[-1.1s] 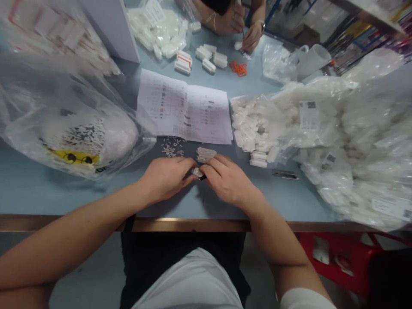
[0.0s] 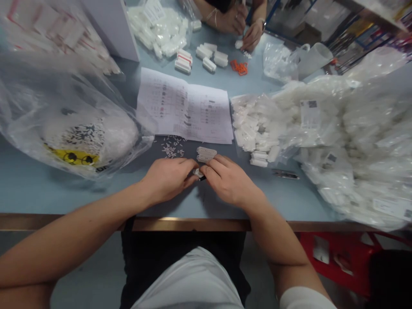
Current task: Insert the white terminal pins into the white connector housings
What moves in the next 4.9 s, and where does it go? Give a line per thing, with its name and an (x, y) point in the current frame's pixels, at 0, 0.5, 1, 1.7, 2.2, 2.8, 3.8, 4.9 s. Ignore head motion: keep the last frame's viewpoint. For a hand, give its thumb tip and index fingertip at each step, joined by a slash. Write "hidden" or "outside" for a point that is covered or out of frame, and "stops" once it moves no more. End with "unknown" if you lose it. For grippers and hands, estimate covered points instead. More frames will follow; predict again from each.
black pen-shaped tool: (202, 179) (204, 182) (211, 172) (192, 183) (212, 172) (208, 174) (217, 173) (218, 173)
left hand: (196, 174)/(194, 168) (195, 174)/(193, 169) (193, 147)/(197, 154) (184, 137)/(202, 149) (194, 168)/(193, 161) (195, 175)/(192, 171) (193, 151)/(197, 155) (188, 141)/(204, 151)
right hand: (205, 174)/(202, 174) (204, 178)/(199, 173) (212, 166)/(204, 161) (191, 175)/(189, 174) (211, 170)/(205, 172) (207, 170)/(203, 172) (210, 165)/(206, 161) (209, 166)/(206, 168)

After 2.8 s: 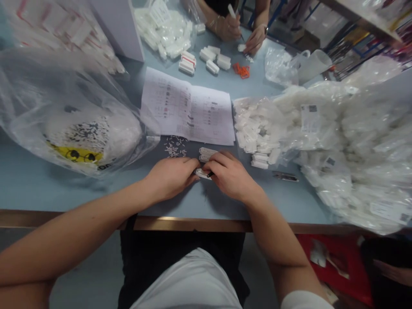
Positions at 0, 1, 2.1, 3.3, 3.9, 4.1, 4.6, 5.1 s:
black pen-shaped tool: (210, 174) (220, 173) (220, 173) (215, 187) (211, 181) (202, 184) (207, 181) (203, 181)
left hand: (197, 175)/(194, 171) (196, 151)/(200, 155) (192, 141)/(207, 151) (192, 144)/(194, 148) (186, 134)/(208, 144) (191, 144)/(212, 147) (191, 144)/(213, 148) (197, 154)/(209, 156)
right hand: (209, 170)/(205, 172) (213, 165)/(208, 161) (212, 166)/(209, 168) (210, 179)/(207, 176) (205, 168)/(199, 166) (197, 172)/(194, 171) (200, 172)/(198, 170) (197, 172)/(199, 172)

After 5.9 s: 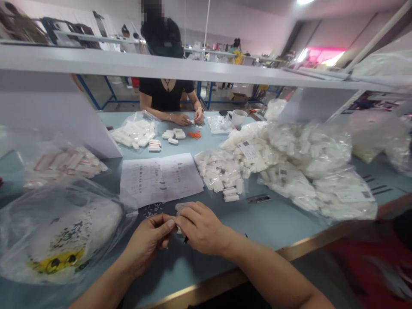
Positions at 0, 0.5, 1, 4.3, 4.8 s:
black pen-shaped tool: (186, 239) (182, 229) (188, 229) hidden hidden
right hand: (180, 227)/(177, 223) (176, 223)/(172, 216) (179, 227)/(178, 223) unknown

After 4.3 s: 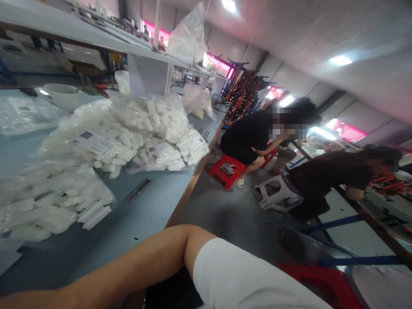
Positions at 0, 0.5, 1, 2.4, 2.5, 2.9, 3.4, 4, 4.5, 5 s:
black pen-shaped tool: hidden hidden outside outside outside outside outside outside outside (15, 295)

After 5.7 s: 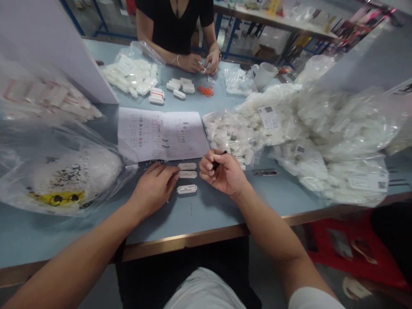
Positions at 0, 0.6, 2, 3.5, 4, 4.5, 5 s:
black pen-shaped tool: (218, 162) (224, 157) (224, 158) (203, 183) (206, 183) (200, 198) (197, 191)
left hand: (177, 175)/(179, 171) (176, 175)/(178, 170) (176, 176)/(178, 171) (174, 186)/(171, 186) (167, 200)/(169, 202) (177, 184)/(175, 189) (183, 180)/(178, 191)
right hand: (212, 157)/(215, 163) (210, 167)/(217, 163) (211, 168)/(215, 165) (193, 185)/(172, 185) (204, 172)/(185, 161) (191, 185)/(178, 185) (185, 186)/(180, 189)

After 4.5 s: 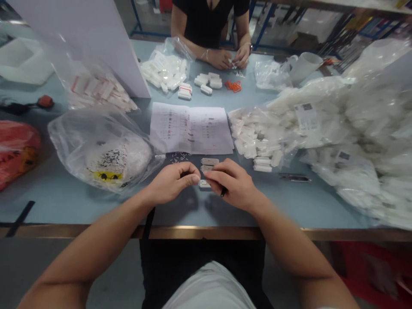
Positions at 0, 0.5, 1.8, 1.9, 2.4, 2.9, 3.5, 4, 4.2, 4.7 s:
black pen-shaped tool: (223, 191) (220, 184) (230, 175) (229, 180) (220, 191) (219, 193) (224, 194) (221, 186) stops
left hand: (200, 176)/(197, 180) (208, 172)/(200, 182) (201, 170)/(201, 168) (205, 177)/(203, 172) (206, 187)/(204, 180) (207, 187)/(204, 180) (203, 181)/(201, 174) (177, 169)/(182, 163) (176, 168)/(183, 166) (178, 165)/(181, 163)
right hand: (214, 178)/(203, 176) (209, 179)/(204, 180) (227, 170)/(222, 172) (225, 175)/(220, 178) (216, 182)/(216, 184) (216, 183)/(217, 187) (219, 187)/(214, 186) (222, 175)/(214, 175) stops

